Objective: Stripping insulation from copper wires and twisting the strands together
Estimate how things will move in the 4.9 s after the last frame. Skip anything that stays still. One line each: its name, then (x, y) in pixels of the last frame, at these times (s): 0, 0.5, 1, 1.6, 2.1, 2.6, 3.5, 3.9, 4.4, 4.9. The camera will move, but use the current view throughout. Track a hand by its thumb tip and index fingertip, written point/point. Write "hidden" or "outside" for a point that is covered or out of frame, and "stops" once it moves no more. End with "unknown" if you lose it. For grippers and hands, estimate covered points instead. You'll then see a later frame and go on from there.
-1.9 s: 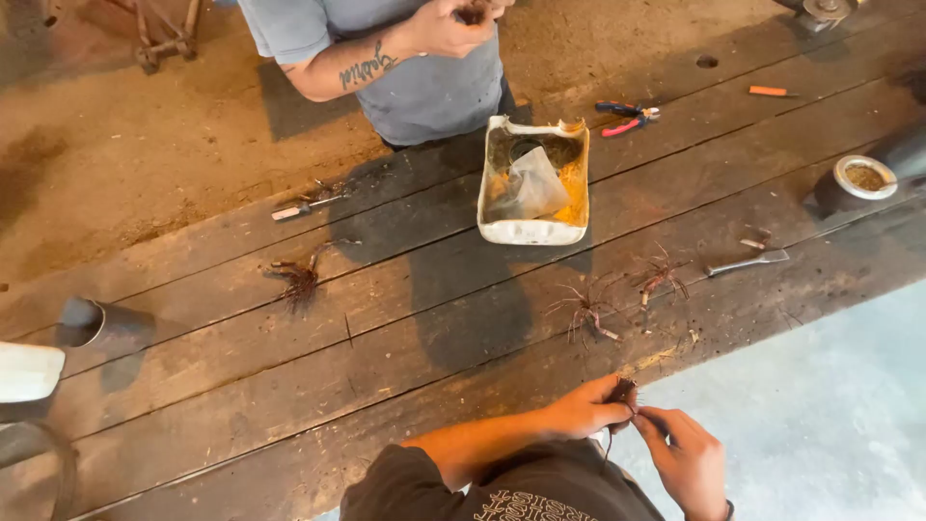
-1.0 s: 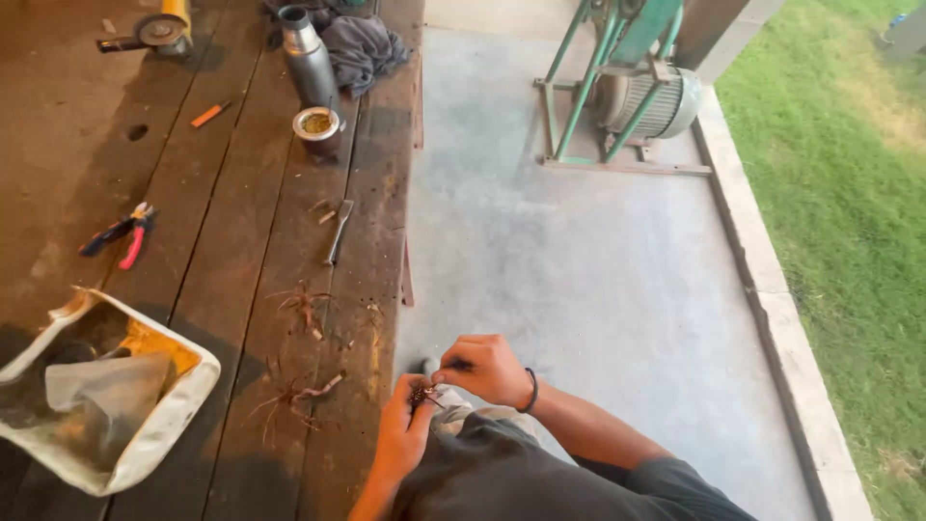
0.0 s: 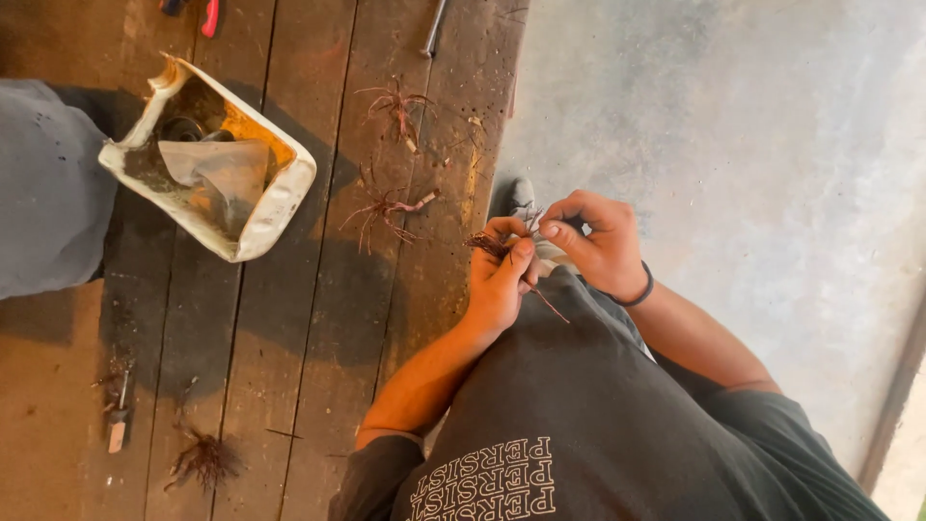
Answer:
bundle of copper wire strands: (503, 252) (490, 247) (490, 245) (484, 249) (493, 252) (480, 245) (482, 248) (481, 251) (476, 246) (470, 250)
left hand: (526, 239)/(524, 231) (513, 233)/(513, 228) (511, 234)/(512, 227) (507, 236)/(506, 228) (519, 241)/(516, 240) (504, 230)/(506, 231) (507, 235)/(510, 234) (506, 239)/(510, 239) (497, 232)/(503, 236) (492, 234)/(495, 230)
right hand: (541, 222)/(544, 221) (524, 229)/(523, 218) (526, 214)/(525, 208) (528, 218)/(529, 217) (514, 233)/(517, 231) (515, 226)/(518, 226) (520, 228)/(521, 216) (505, 226)/(507, 225) (502, 218)/(502, 220) (509, 224)/(512, 226)

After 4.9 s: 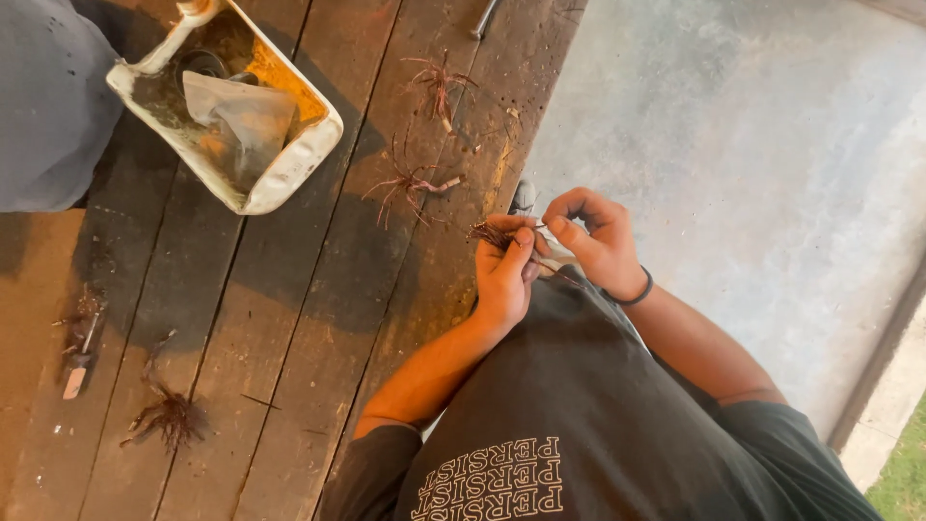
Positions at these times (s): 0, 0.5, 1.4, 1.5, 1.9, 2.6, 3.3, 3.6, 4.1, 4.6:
bundle of copper wire strands: (503, 240) (512, 243) (510, 233) (501, 236) (498, 247) (625, 318) (787, 401) (852, 375) (838, 423) (829, 400)
left hand: (528, 228)/(530, 224) (539, 236)/(540, 232) (528, 240)/(519, 233) (525, 239)/(511, 240) (521, 239)/(512, 235) (610, 303)/(631, 298) (810, 383)/(816, 382) (852, 372)/(863, 374) (829, 420)/(862, 428) (833, 401)/(862, 396)
right hand: (551, 220)/(553, 222) (539, 217)/(536, 220) (549, 214)/(548, 225) (550, 215)/(547, 225) (551, 257)/(555, 205) (636, 294)/(638, 316) (799, 365)/(792, 400) (896, 397)/(894, 392) (866, 428)/(882, 414) (848, 394)/(838, 392)

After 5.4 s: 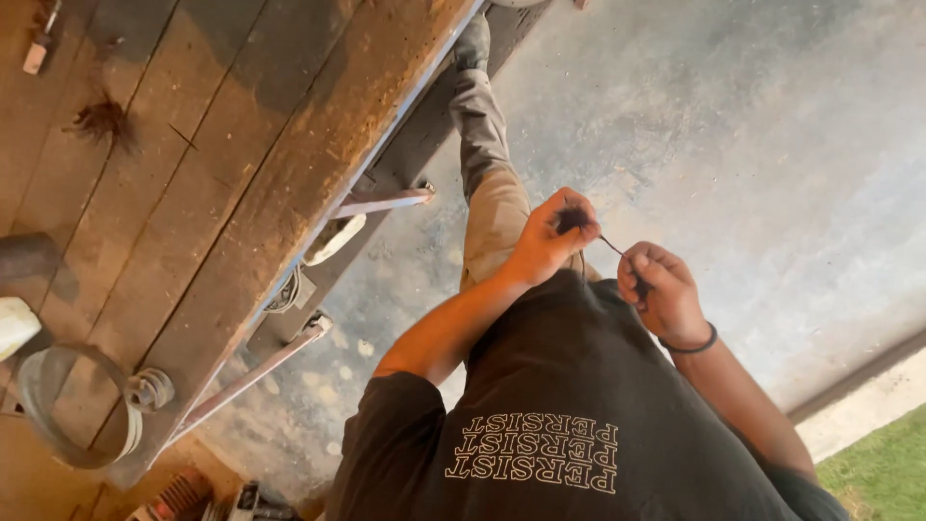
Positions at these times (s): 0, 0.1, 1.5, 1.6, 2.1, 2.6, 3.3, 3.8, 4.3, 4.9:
bundle of copper wire strands: (574, 223) (568, 218) (631, 256) (628, 250) (620, 222) (627, 241) (567, 253) (610, 287) (610, 277) (605, 276)
left hand: (599, 228)/(591, 217) (584, 213)/(581, 217) (631, 262)/(632, 269) (625, 257)/(627, 266) (622, 222)/(622, 234) (632, 255)/(628, 258) (570, 260)/(578, 255) (605, 300)/(615, 290) (618, 291)/(620, 286) (619, 281)/(615, 277)
right hand: (632, 259)/(624, 269) (628, 259)/(622, 266) (660, 266)/(647, 266) (642, 274)/(643, 266) (652, 243)/(649, 252) (659, 257)/(649, 265) (789, 327)/(753, 318) (676, 292)/(655, 302) (635, 301)/(641, 299) (653, 287)/(646, 294)

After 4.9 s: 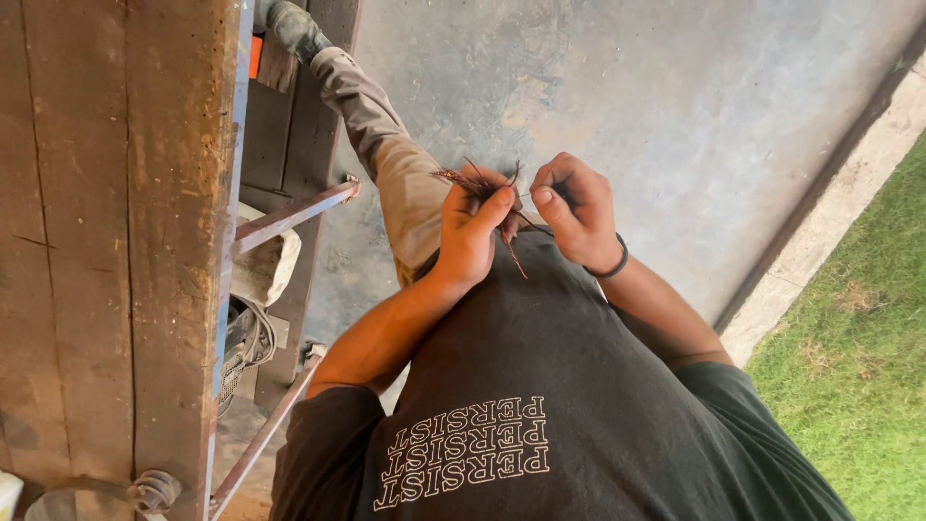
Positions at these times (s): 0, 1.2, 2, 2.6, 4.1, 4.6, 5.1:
bundle of copper wire strands: (493, 194) (488, 204) (483, 207) (474, 206) (472, 185) (494, 187) (490, 186)
left hand: (510, 193)/(509, 190) (502, 206)/(504, 203) (497, 211)/(501, 208) (494, 207)/(495, 202) (499, 180)/(496, 178) (524, 191)/(515, 192) (518, 192)/(516, 195)
right hand: (540, 184)/(542, 193) (527, 191)/(523, 200) (507, 205)/(511, 199) (569, 169)/(564, 177) (524, 192)/(524, 195) (513, 188)/(511, 176) (538, 183)/(538, 185)

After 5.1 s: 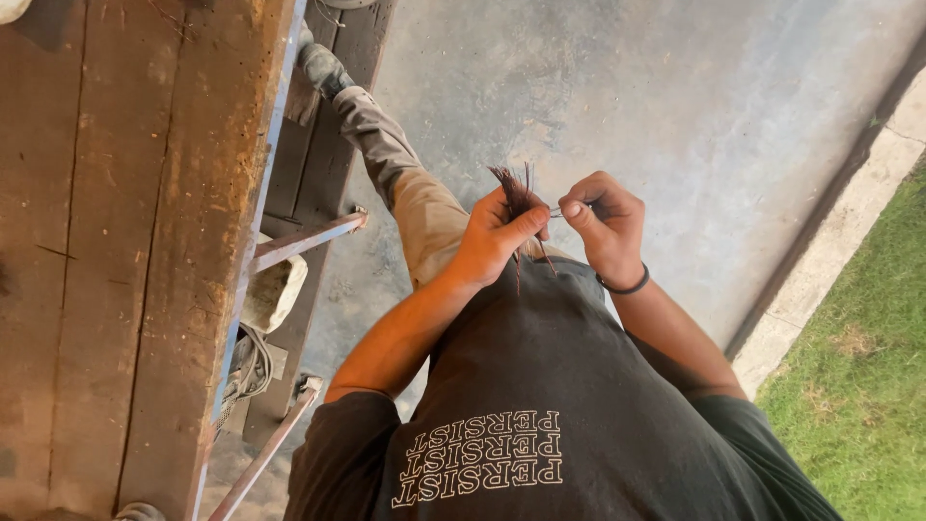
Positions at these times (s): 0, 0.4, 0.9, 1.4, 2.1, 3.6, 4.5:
bundle of copper wire strands: (519, 204) (506, 196) (519, 201) (538, 205) (536, 204) (521, 206) (519, 208)
right hand: (566, 202)/(563, 205) (596, 191)/(588, 177) (560, 210)/(563, 215) (547, 201)/(558, 199) (559, 186)/(564, 191) (563, 206)/(567, 201) (552, 194)/(552, 188)

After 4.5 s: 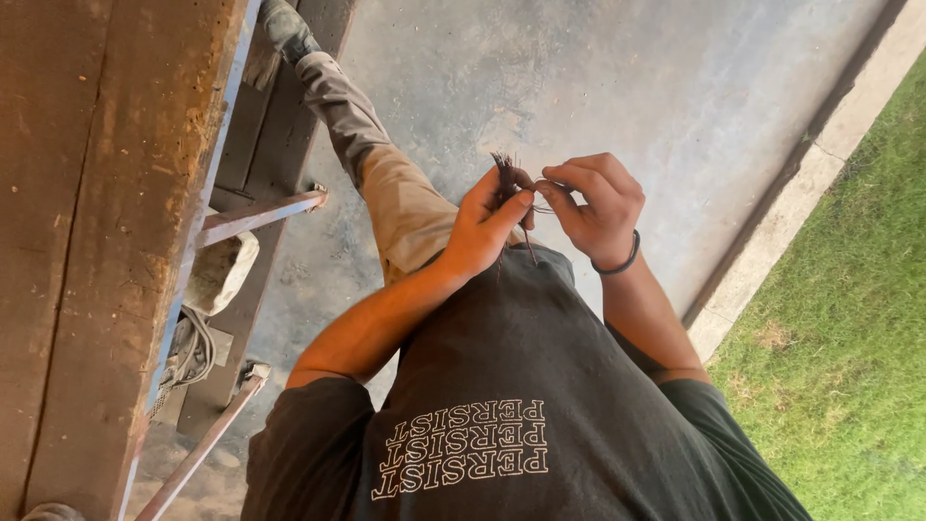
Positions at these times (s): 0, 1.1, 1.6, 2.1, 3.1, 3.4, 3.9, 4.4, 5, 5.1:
bundle of copper wire strands: (509, 187) (508, 166) (508, 178) (506, 175) (515, 181) (534, 188) (531, 186) (555, 202) (508, 147) (481, 146)
left hand: (527, 195)/(531, 187) (522, 165)/(533, 164) (519, 171)/(525, 175) (520, 173)/(527, 175) (538, 193)/(537, 181) (553, 217)/(550, 204) (556, 201)/(551, 200) (546, 205)/(563, 202) (510, 153)/(522, 144) (476, 141)/(490, 140)
right hand: (545, 175)/(547, 168) (540, 180)/(533, 181) (537, 191)/(536, 197) (526, 198)/(522, 199) (543, 194)/(541, 201) (549, 200)/(555, 207) (557, 212)/(563, 198) (568, 199)/(570, 215) (529, 138)/(533, 149) (517, 120)/(516, 152)

